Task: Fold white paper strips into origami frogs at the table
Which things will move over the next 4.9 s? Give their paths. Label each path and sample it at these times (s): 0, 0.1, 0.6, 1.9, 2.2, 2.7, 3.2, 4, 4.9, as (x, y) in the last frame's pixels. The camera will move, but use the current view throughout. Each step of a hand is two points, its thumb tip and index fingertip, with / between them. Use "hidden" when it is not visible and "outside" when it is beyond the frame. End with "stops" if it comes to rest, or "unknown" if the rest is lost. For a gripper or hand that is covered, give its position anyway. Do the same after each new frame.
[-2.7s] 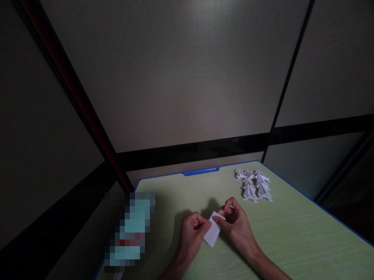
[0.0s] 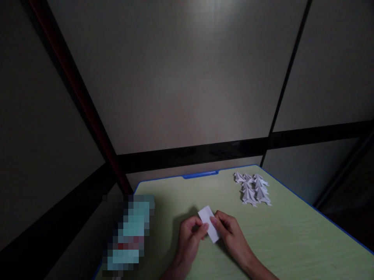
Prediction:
white paper strip: (209, 224) (208, 223) (210, 227) (229, 247) (226, 214) (208, 240) (197, 230) (202, 233) (199, 233)
left hand: (209, 224)/(206, 232) (209, 224)/(206, 232) (208, 229)/(208, 229) (210, 242)/(210, 243) (196, 214)/(200, 221) (210, 222)/(205, 233) (193, 213)/(190, 229) (201, 216)/(197, 231) (193, 213)/(191, 229)
right hand: (210, 218)/(216, 231) (210, 217)/(216, 233) (212, 219)/(216, 231) (225, 229)/(223, 227) (226, 210)/(231, 218) (209, 226)/(211, 240) (206, 229)/(213, 243) (208, 224)/(212, 236) (204, 230)/(213, 244)

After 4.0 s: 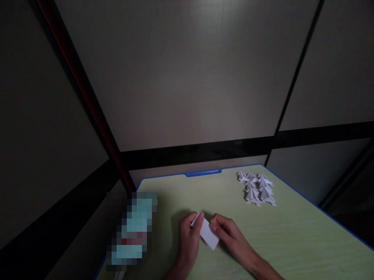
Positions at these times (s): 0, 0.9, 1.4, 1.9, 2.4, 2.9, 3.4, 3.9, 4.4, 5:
white paper strip: (206, 231) (203, 231) (208, 211) (214, 221) (211, 232) (212, 233) (215, 229) (214, 226) (216, 233) (216, 232)
left hand: (204, 214)/(200, 229) (196, 210)/(194, 227) (214, 219)/(213, 227) (216, 223)/(217, 231) (204, 214)/(205, 228) (210, 217)/(206, 230) (216, 223)/(214, 230) (212, 220)/(206, 222) (215, 222)/(213, 228) (217, 225)/(216, 231)
right hand: (212, 223)/(216, 234) (208, 228)/(217, 242) (213, 216)/(217, 231) (214, 218)/(214, 231) (211, 230)/(212, 247) (215, 228)/(217, 230) (218, 223)/(221, 230) (217, 225)/(223, 227) (215, 237)/(223, 231) (216, 238)/(223, 231)

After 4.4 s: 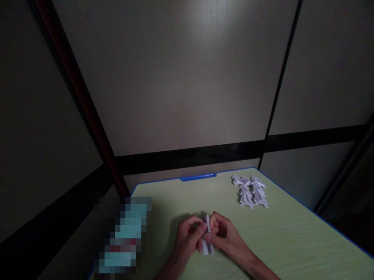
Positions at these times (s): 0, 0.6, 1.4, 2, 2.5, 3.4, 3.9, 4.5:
white paper strip: (207, 235) (207, 234) (207, 232) (204, 215) (201, 216) (204, 227) (214, 238) (206, 232)
left hand: (207, 224)/(205, 231) (209, 227)/(208, 234) (208, 223)/(208, 232) (188, 211)/(188, 218) (179, 210)/(180, 220) (191, 214)/(189, 216) (203, 220)/(199, 215) (197, 219)/(199, 217)
right hand: (206, 238)/(214, 233) (207, 239)/(214, 232) (208, 233)/(215, 231) (221, 208)/(225, 218) (220, 208)/(226, 220) (221, 209)/(222, 216) (211, 218)/(218, 226) (217, 219)/(213, 217)

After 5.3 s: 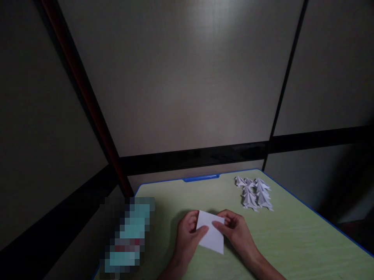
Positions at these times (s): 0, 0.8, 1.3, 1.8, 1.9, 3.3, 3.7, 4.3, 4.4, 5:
white paper strip: (211, 231) (210, 232) (207, 231) (207, 234) (207, 234) (204, 237) (203, 238) (202, 242) (203, 244) (207, 245)
left hand: (207, 226)/(202, 214) (208, 223)/(208, 223) (202, 217)/(203, 225) (200, 216)/(199, 225) (199, 216)/(199, 226) (200, 216)/(203, 226) (200, 216)/(203, 226) (197, 216)/(199, 227) (199, 217)/(201, 228) (202, 218)/(204, 228)
right hand: (212, 224)/(216, 224) (209, 227)/(213, 229) (212, 230)/(200, 218) (210, 232)/(200, 227) (210, 233)/(200, 224) (212, 245)/(195, 230) (210, 246)/(195, 232) (208, 240)/(206, 234) (207, 231)/(205, 237) (205, 228)/(200, 248)

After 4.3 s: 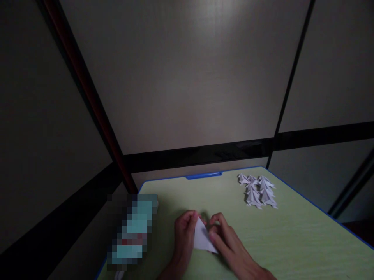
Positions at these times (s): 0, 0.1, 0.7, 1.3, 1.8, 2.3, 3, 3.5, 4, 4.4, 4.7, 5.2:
white paper strip: (203, 238) (204, 241) (208, 241) (211, 239) (211, 232) (214, 220) (210, 222) (211, 222) (211, 221) (211, 225) (211, 229) (212, 231)
left hand: (199, 213)/(201, 224) (200, 214)/(202, 224) (203, 215)/(205, 225) (205, 216)/(208, 225) (206, 216)/(207, 222) (211, 222)/(212, 234) (206, 218)/(207, 222) (207, 219)/(208, 223) (207, 217)/(210, 225) (207, 220)/(211, 226) (208, 222)/(212, 229) (209, 223)/(213, 224)
right hand: (209, 236)/(207, 231) (208, 227)/(206, 234) (206, 225)/(202, 244) (208, 224)/(199, 239) (211, 220)/(203, 232) (214, 214)/(209, 224) (217, 218)/(218, 217) (216, 216)/(214, 218) (216, 216)/(213, 205) (215, 219)/(212, 219) (213, 222)/(215, 227) (214, 223)/(215, 229)

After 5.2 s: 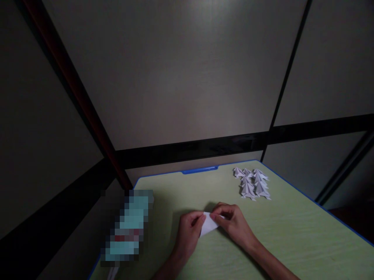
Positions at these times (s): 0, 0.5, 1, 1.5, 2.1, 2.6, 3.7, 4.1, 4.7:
white paper strip: (209, 223) (209, 224) (209, 225) (206, 220) (205, 217) (204, 216) (205, 214) (207, 212) (206, 216)
left hand: (206, 216)/(210, 217) (208, 216)/(212, 219) (208, 217)/(211, 218) (203, 213)/(206, 217) (202, 211)/(203, 215) (200, 210)/(202, 213) (199, 213)/(203, 211) (200, 216)/(206, 213) (201, 212)/(204, 211)
right hand: (211, 215)/(212, 222) (211, 216)/(211, 223) (211, 216)/(211, 223) (209, 216)/(211, 213) (211, 211)/(214, 218) (213, 207)/(216, 221) (215, 204)/(213, 204) (217, 204)/(215, 202) (217, 204)/(217, 209)

